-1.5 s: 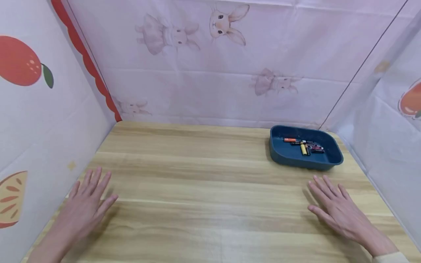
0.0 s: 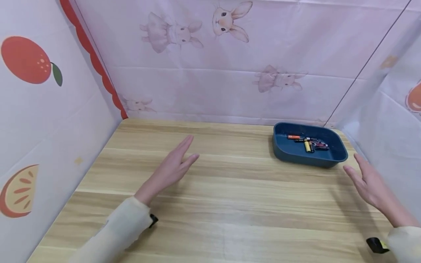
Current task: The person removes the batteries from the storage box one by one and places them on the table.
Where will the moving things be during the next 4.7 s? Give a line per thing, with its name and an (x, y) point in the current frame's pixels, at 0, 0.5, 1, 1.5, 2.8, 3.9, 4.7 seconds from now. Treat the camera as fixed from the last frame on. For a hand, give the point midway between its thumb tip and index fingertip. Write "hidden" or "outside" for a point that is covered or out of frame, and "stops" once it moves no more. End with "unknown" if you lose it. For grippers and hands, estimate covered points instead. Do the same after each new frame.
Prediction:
dark blue plastic storage box: (309, 145) (309, 145) (309, 145) (309, 144) (299, 150) (274, 160) (254, 166)
left hand: (192, 144) (231, 132) (255, 130) (268, 136) (263, 140) (239, 151) (217, 159)
right hand: (347, 159) (354, 149) (347, 146) (341, 145) (331, 153) (308, 162) (287, 168)

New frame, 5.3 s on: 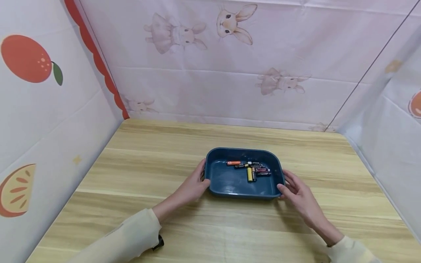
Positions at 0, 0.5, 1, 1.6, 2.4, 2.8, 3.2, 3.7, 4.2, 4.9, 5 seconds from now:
dark blue plastic storage box: (244, 173) (232, 179) (217, 184) (206, 190) (201, 191) stops
black battery with copper top: (254, 175) (254, 175) (254, 175) (254, 175) (254, 175) (254, 175) (254, 175) (254, 175) (254, 175) (215, 189) (213, 191)
left hand: (205, 168) (192, 173) (176, 181) (166, 187) stops
right hand: (276, 176) (264, 182) (249, 187) (240, 192) (236, 194) (240, 188) (232, 178) (216, 183) (213, 191) (209, 194) (207, 195)

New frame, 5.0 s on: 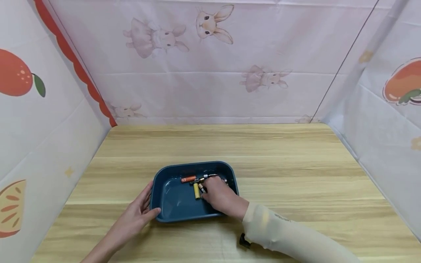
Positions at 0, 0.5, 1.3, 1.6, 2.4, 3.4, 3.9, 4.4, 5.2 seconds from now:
black battery with copper top: (202, 188) (197, 182) (226, 149) (245, 142) (251, 159) (245, 170) stops
right hand: (199, 195) (196, 186) (222, 153) (240, 145) (248, 161) (240, 171) (240, 172) (239, 170) (243, 159)

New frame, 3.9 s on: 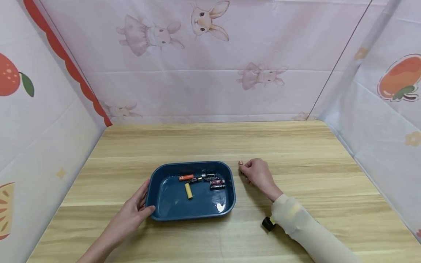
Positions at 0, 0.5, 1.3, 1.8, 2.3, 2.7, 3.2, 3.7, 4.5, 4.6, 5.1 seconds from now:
yellow battery: (188, 191) (188, 191) (188, 191) (188, 191) (188, 191) (188, 191) (184, 191) (180, 195) (194, 162) (204, 155) (250, 140)
right hand: (237, 170) (237, 169) (240, 157) (218, 158) (206, 169) (187, 186) (183, 195) (183, 197) (196, 165) (206, 158) (249, 144)

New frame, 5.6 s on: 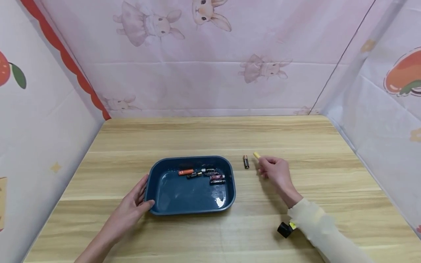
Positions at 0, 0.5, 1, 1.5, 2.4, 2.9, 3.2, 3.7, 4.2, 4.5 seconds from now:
right hand: (257, 159) (253, 163) (251, 164) (251, 164) (251, 163) (253, 156) (243, 148) (216, 165) (207, 172) (202, 171)

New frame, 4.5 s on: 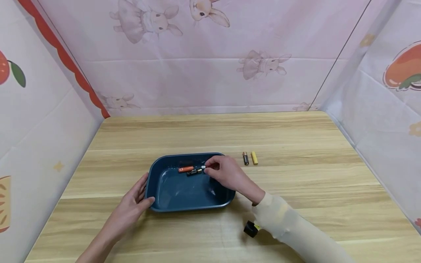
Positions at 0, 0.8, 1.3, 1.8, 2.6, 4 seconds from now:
slim black and gold battery: (194, 172) (193, 173) (194, 175) (193, 164) (242, 143) (266, 155)
right hand: (202, 169) (192, 172) (192, 176) (191, 167) (237, 140) (260, 153)

